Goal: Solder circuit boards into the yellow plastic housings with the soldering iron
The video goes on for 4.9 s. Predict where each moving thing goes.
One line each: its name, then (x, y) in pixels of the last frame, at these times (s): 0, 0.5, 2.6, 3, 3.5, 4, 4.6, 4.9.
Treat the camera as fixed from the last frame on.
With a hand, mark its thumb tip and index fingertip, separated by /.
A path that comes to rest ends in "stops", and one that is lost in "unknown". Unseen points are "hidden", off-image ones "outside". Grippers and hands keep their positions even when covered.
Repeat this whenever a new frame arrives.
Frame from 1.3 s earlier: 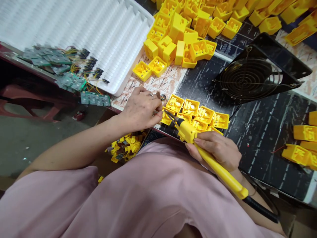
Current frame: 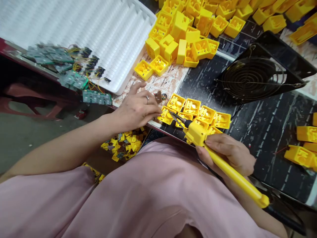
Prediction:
yellow soldering iron: (211, 152) (216, 154) hidden (228, 126) (240, 131) (242, 139) (244, 146) (233, 141)
green circuit board with wires: hidden hidden hidden (182, 115) (206, 124) hidden hidden hidden
left hand: (160, 110)/(158, 114) (159, 112)/(155, 116) (99, 63)/(102, 71) (184, 77)/(174, 90) (209, 115)/(209, 111) (180, 98)/(176, 101) (184, 100)/(181, 102) (186, 100)/(182, 103)
right hand: (198, 144)/(205, 148) (200, 147)/(207, 140) unknown

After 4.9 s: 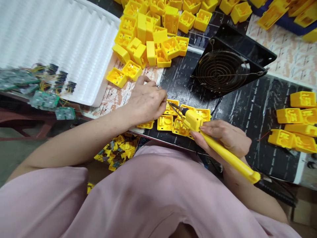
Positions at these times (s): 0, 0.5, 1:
yellow soldering iron: (208, 138) (221, 139) (222, 141)
right hand: (189, 131)/(201, 136) (197, 133)/(210, 127) (202, 135)/(215, 125)

